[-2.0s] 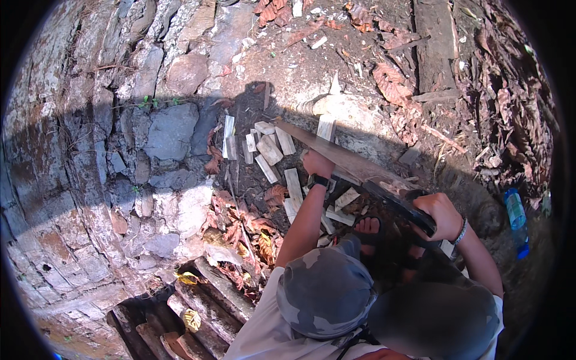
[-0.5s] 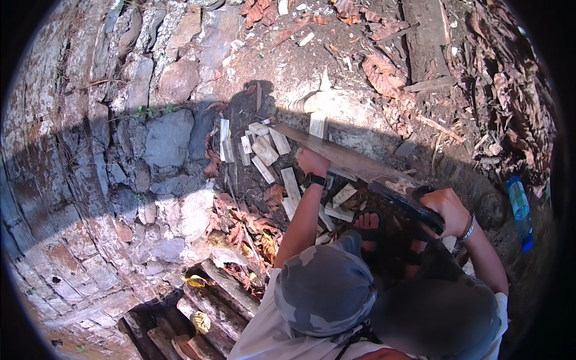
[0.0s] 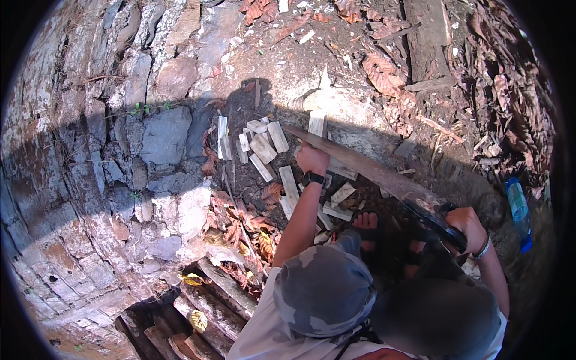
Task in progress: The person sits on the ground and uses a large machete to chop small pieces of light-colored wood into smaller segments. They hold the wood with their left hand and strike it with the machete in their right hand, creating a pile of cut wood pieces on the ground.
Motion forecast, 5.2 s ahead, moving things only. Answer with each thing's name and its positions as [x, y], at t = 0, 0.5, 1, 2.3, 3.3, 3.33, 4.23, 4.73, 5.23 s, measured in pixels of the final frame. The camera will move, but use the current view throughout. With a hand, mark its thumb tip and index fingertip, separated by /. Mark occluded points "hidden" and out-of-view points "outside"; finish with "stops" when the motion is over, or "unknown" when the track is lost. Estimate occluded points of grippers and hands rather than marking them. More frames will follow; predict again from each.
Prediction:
hand saw with black handle: [383, 178] [389, 186] [391, 185] [382, 181] [393, 185] [392, 186] [358, 168] [334, 156] [336, 155]
right hand: [441, 242]/[448, 228] [445, 248]/[452, 237] [446, 251]/[453, 240] [438, 242]/[445, 233] [442, 249]/[450, 239] [444, 253]/[452, 244] [418, 225]/[424, 215] [395, 208]/[400, 199] [397, 210]/[402, 198]

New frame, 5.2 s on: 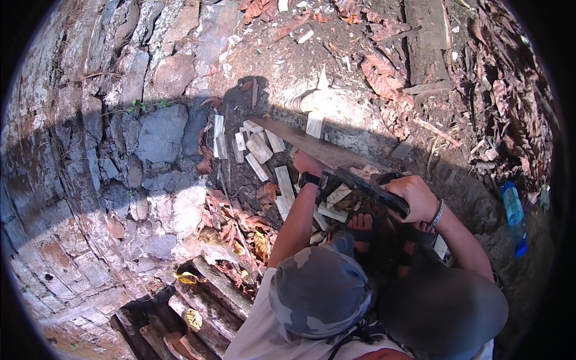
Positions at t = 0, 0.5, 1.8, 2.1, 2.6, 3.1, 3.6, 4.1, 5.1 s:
hand saw with black handle: [333, 157] [331, 154] [358, 172] [356, 170] [378, 182] [384, 187] [384, 186] [382, 184] [347, 166]
right hand: [393, 213]/[399, 201] [389, 208]/[394, 198] [417, 232]/[424, 221] [413, 231]/[420, 222] [435, 247]/[444, 238] [438, 253]/[448, 245] [441, 255]/[452, 246] [440, 251]/[450, 244] [404, 221]/[413, 214]

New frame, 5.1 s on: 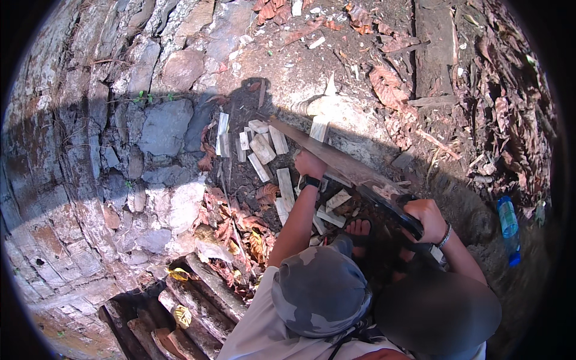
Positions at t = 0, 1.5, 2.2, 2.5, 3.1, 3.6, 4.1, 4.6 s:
hand saw with black handle: [353, 171] [337, 157] [336, 159] [369, 182] [358, 173] [372, 182] [378, 185] [387, 190]
right hand: [404, 228]/[412, 222] [387, 213]/[394, 203] [388, 217]/[395, 211] [421, 250]/[429, 243] [413, 238]/[421, 229] [425, 251]/[433, 244] [431, 258]/[439, 250] [436, 261]/[446, 254]

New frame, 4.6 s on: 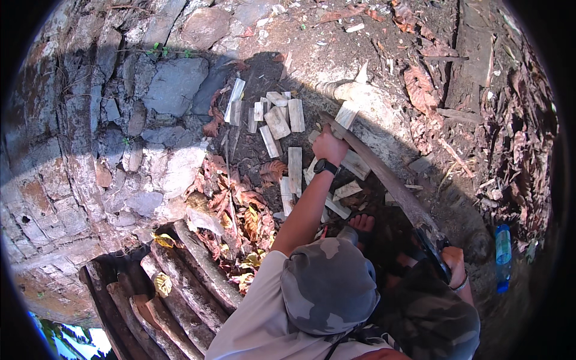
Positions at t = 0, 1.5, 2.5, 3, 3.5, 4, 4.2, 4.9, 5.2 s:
hand saw with black handle: [396, 190] [373, 167] [352, 148] [346, 141] [352, 144] [367, 160] [358, 154] [390, 183] [350, 144]
right hand: [432, 269]/[443, 265] [419, 243]/[428, 237] [392, 216]/[402, 209] [389, 212]/[397, 202] [392, 210]/[402, 205] [407, 229]/[417, 224] [403, 224]/[411, 220] [427, 264]/[434, 257] [392, 210]/[400, 203]

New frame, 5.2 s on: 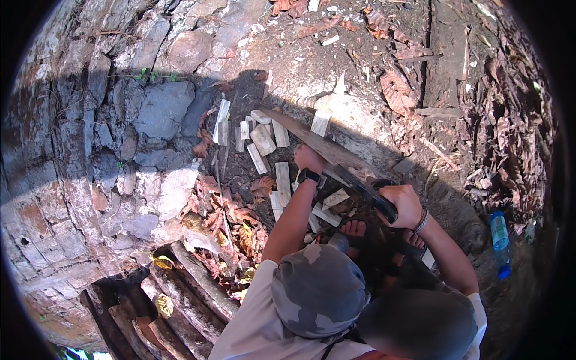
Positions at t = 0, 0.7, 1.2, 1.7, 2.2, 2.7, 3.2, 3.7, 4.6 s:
hand saw with black handle: [333, 154] [359, 176] [348, 160] [359, 162] [374, 162] [378, 161] [395, 145] [405, 144] [392, 163]
long pale wood stick: [319, 128] [323, 132] [329, 132] [328, 135] [326, 155] [316, 163] [325, 168] [330, 173] [330, 173]
small pale wood offcut: hidden hidden hidden hidden hidden hidden [339, 134] [340, 132] [272, 138]
left hand: [324, 150]/[309, 146] [322, 151]/[311, 146] [330, 146]/[317, 142] [331, 144]/[318, 139] [339, 148]/[326, 140] [334, 146]/[319, 142] [343, 161]/[328, 150] [348, 142]/[333, 129] [285, 149]/[266, 146]
right hand: [381, 213]/[387, 205] [408, 240]/[416, 238] [397, 218]/[404, 216] [405, 227]/[413, 225] [415, 229]/[421, 226] [429, 221]/[430, 226] [438, 230]/[439, 232] [440, 233]/[442, 230] [427, 239]/[433, 234]

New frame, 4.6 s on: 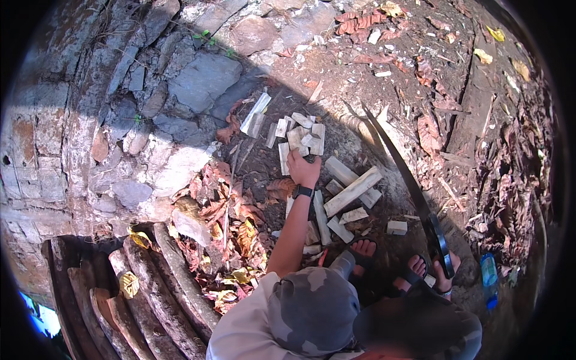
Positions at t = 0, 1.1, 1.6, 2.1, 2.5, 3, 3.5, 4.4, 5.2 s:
hand saw with black handle: [415, 192] [427, 182] [408, 189] [393, 184] [401, 191] [417, 187] [419, 182] [417, 186] [397, 194]
long pale wood stick: [353, 191] [361, 165] [360, 162] [361, 160] [356, 160] [352, 159] [353, 159] [354, 161] [362, 161]
left hand: [315, 157]/[297, 149] [358, 179]/[350, 163] [361, 176]/[350, 161] [364, 179]/[348, 155] [358, 174]/[346, 159] [353, 177]/[341, 164] [353, 179]/[341, 165] [355, 183]/[342, 167] [368, 172]/[356, 160]
right hand: [435, 263]/[438, 261] [440, 265]/[444, 262] [428, 266]/[434, 265] [423, 259]/[425, 262] [429, 262]/[431, 263] [433, 269]/[436, 266] [434, 270]/[438, 267] [433, 268]/[434, 268] [422, 257]/[427, 258]

